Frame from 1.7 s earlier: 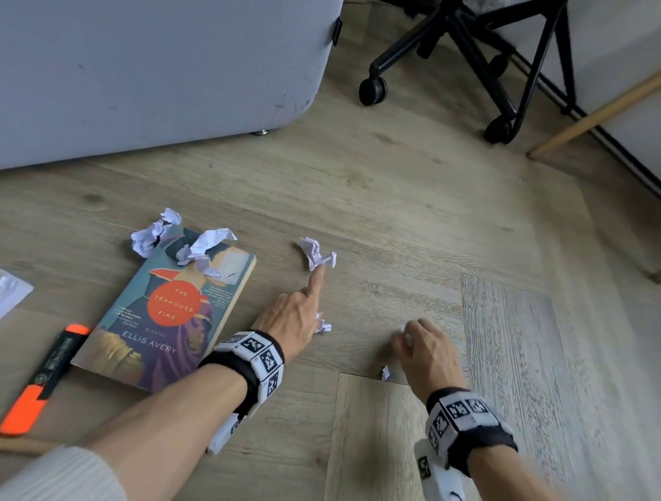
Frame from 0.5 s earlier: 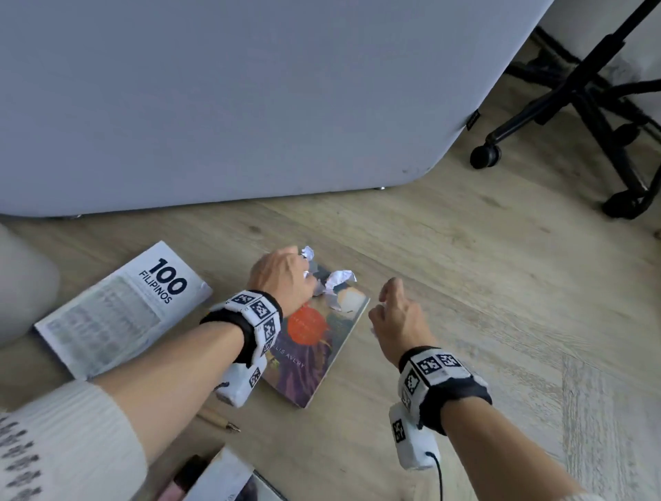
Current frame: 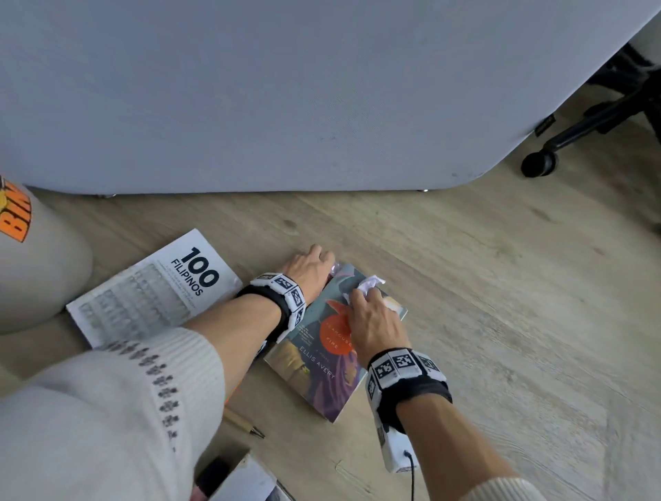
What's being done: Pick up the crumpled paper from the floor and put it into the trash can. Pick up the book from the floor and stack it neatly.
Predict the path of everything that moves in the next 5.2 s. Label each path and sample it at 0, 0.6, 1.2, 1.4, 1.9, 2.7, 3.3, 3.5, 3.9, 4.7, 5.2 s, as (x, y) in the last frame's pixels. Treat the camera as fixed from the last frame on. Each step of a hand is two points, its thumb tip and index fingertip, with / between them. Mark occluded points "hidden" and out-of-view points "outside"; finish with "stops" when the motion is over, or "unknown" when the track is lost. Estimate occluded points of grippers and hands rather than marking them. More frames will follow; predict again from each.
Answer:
crumpled white paper: (335, 270) (252, 310) outside outside hidden hidden hidden hidden hidden hidden hidden
crumpled white paper: (369, 285) (418, 319) (10, 196) outside hidden hidden hidden hidden hidden hidden hidden
beige trash can: (36, 258) (36, 258) (36, 258) (36, 258) outside (484, 485) hidden hidden hidden hidden hidden
left hand: (316, 267)/(322, 262) (244, 315)/(239, 313) outside outside outside unknown
right hand: (350, 306)/(354, 298) (400, 345)/(408, 360) outside/(2, 299) outside outside unknown

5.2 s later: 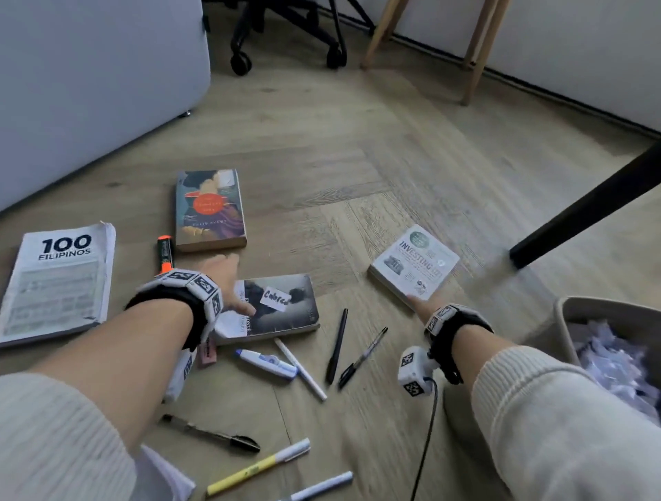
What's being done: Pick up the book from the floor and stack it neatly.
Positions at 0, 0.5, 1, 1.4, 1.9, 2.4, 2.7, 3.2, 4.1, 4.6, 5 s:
Wuthering Heights book: (266, 307) (270, 295) (255, 304) (189, 240) hidden outside outside outside (7, 408) outside outside
Investing 101 book: (415, 264) (414, 260) (404, 263) (322, 230) outside (2, 413) outside (48, 360) (82, 324) (119, 267) outside
100 Filipinos book: (58, 282) (58, 282) (58, 282) (58, 282) (58, 282) (58, 282) (58, 282) (58, 282) (50, 288) outside outside
Unfinished Business book: (165, 475) (165, 475) (165, 475) (165, 475) (165, 475) (165, 475) outside (73, 483) (101, 500) stops
left hand: (256, 313)/(232, 270) (264, 347)/(241, 290) (261, 318)/(234, 285) (197, 214)/(164, 237) outside outside outside outside (85, 319)/(8, 329) outside outside
right hand: (405, 293)/(423, 303) (392, 284)/(411, 296) (389, 291)/(399, 295) (332, 238)/(347, 234) outside (16, 466)/(77, 378) (45, 478)/(62, 407) (96, 415)/(118, 354) (118, 368)/(135, 340) (113, 307)/(122, 292) outside

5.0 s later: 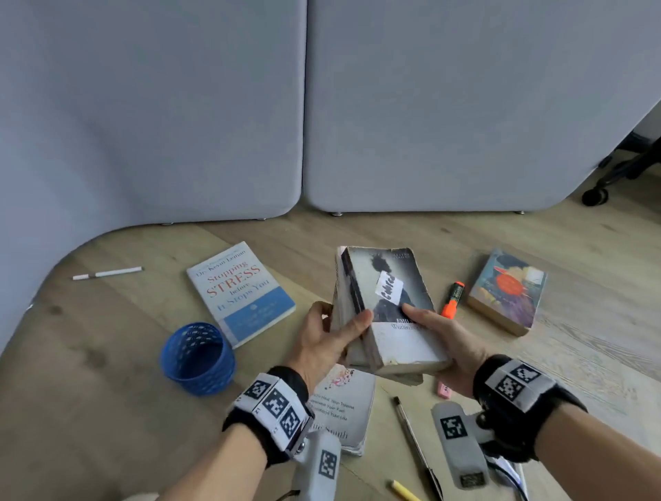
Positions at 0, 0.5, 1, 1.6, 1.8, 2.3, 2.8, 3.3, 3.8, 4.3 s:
Wuthering Heights book: (393, 308) (349, 325) (358, 342) (372, 349) (347, 369) (372, 382) (363, 343) (354, 347) stops
Investing 101 book: (344, 300) (359, 278) (356, 309) (349, 306) (329, 319) (347, 327) (353, 315) (355, 316) (353, 309) (340, 276)
100 Filipinos book: (339, 284) (375, 255) (357, 289) (397, 413) (368, 424) (332, 325) (356, 296) (357, 296) (355, 290) (337, 266)
Unfinished Business book: (341, 405) (341, 405) (341, 405) (341, 405) (341, 405) (329, 334) (355, 281) (353, 282) (349, 275) (324, 259)
The Teahouse Fire book: (508, 290) (508, 290) (508, 290) (508, 290) (508, 290) (508, 290) (508, 290) (508, 290) (510, 320) (515, 340)
left hand: (374, 314)/(350, 306) (347, 349)/(314, 293) (356, 367)/(331, 317) (311, 308)/(288, 328) (348, 344)/(300, 343) (377, 376)/(358, 367) (353, 369)/(329, 302) (351, 364)/(324, 308) (351, 361)/(324, 301) (360, 327)/(342, 308)
right hand: (399, 311)/(386, 316) (353, 358)/(371, 294) (357, 368)/(369, 309) (386, 341)/(386, 348) (352, 366)/(353, 373) (376, 362)/(367, 369) (352, 367)/(375, 309) (460, 318)/(472, 289) (509, 331)/(532, 353) (503, 366)/(524, 377)

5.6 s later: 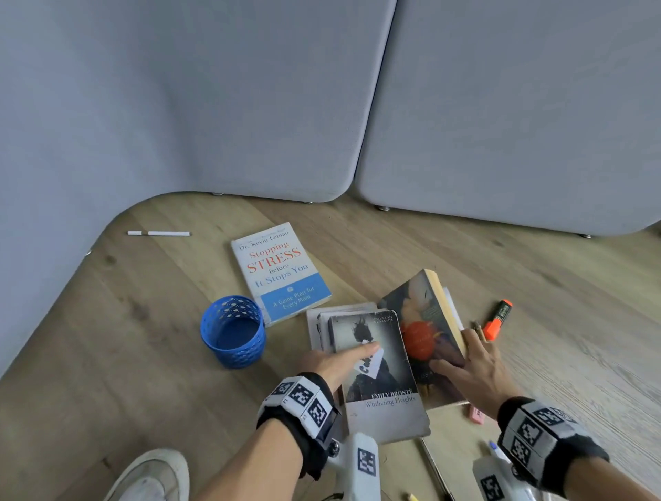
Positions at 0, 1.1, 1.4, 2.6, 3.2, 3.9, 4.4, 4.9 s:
Wuthering Heights book: (378, 374) (351, 343) (358, 360) (383, 361) (370, 365) (361, 273) (295, 243) (336, 286)
Investing 101 book: (325, 331) (298, 313) (303, 324) (330, 324) (322, 319) (298, 252) (244, 240) (292, 260)
100 Filipinos book: (320, 322) hidden hidden hidden hidden (290, 254) (236, 245) (284, 265)
Unfinished Business book: (313, 322) hidden hidden hidden hidden hidden (201, 199) (245, 213)
The Teahouse Fire book: (423, 339) (377, 422) (376, 432) (398, 432) (384, 446) (337, 346) (311, 292) (335, 348)
Stopping Stress book: (280, 272) (280, 272) (280, 272) (280, 272) (280, 272) (280, 272) (311, 268) (349, 263)
left hand: (385, 341)/(342, 355) (342, 322)/(333, 321) (344, 327)/(321, 340) (346, 294)/(338, 332) (361, 317)/(319, 339) (331, 262)/(314, 249) (289, 234)/(251, 249) (301, 266)/(288, 289)
right hand: (428, 364)/(449, 341) (386, 348)/(389, 372) (397, 328)/(378, 355) (385, 351)/(384, 355) (370, 346)/(359, 364) (362, 269)/(354, 276) (289, 223)/(294, 249) (360, 260)/(337, 275)

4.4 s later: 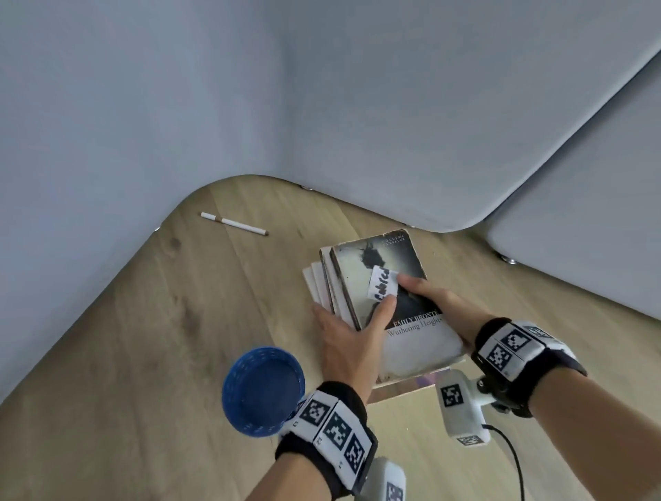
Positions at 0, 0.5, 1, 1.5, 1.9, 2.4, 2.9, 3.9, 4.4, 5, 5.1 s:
Wuthering Heights book: (398, 305) (460, 418) outside hidden outside outside hidden hidden hidden hidden hidden
Investing 101 book: (332, 279) (398, 344) outside hidden outside outside hidden hidden hidden hidden hidden
100 Filipinos book: (320, 283) (379, 340) outside hidden outside outside hidden hidden hidden hidden hidden
Unfinished Business book: (311, 281) (369, 341) (635, 493) hidden outside (540, 470) hidden hidden hidden hidden hidden
The Teahouse Fire book: (405, 386) (424, 500) outside outside outside (521, 492) outside hidden hidden hidden hidden
Stopping Stress book: (410, 343) (481, 378) (594, 433) outside (511, 463) (519, 418) outside hidden hidden hidden hidden
left hand: (398, 299)/(334, 285) (413, 373)/(373, 368) outside unknown
right hand: (398, 276)/(391, 307) (495, 377)/(446, 373) outside unknown

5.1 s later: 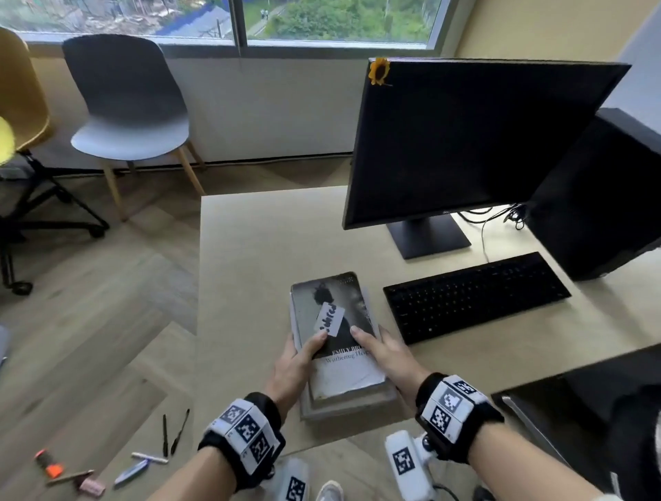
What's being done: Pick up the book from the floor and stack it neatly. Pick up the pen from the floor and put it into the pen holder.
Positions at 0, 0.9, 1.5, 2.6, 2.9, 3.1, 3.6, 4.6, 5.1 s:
Wuthering Heights book: (337, 334) (367, 267) (364, 273) hidden hidden hidden hidden hidden hidden
yellow and white pen: hidden hidden outside outside outside outside (135, 493) (159, 446) (153, 436)
white and grey pen: hidden hidden outside outside outside outside (152, 495) (155, 455) (151, 446)
black capped ballpoint pen: hidden hidden outside outside outside outside outside (122, 490) hidden
clear pen with black grip: (180, 432) (180, 432) (180, 432) (180, 432) (180, 432) (180, 432) (180, 432) (156, 446) (154, 438)
left hand: (327, 332)/(323, 324) (339, 267)/(344, 276) (255, 363)/(252, 376) outside outside outside outside (120, 498)/outside (128, 482)/(131, 469)
right hand: (348, 330)/(350, 327) (369, 281)/(360, 285) (275, 309)/(272, 295) outside outside (169, 495)/(166, 496) (137, 476)/(139, 485) (160, 453)/(163, 452) (154, 442)/(156, 435)

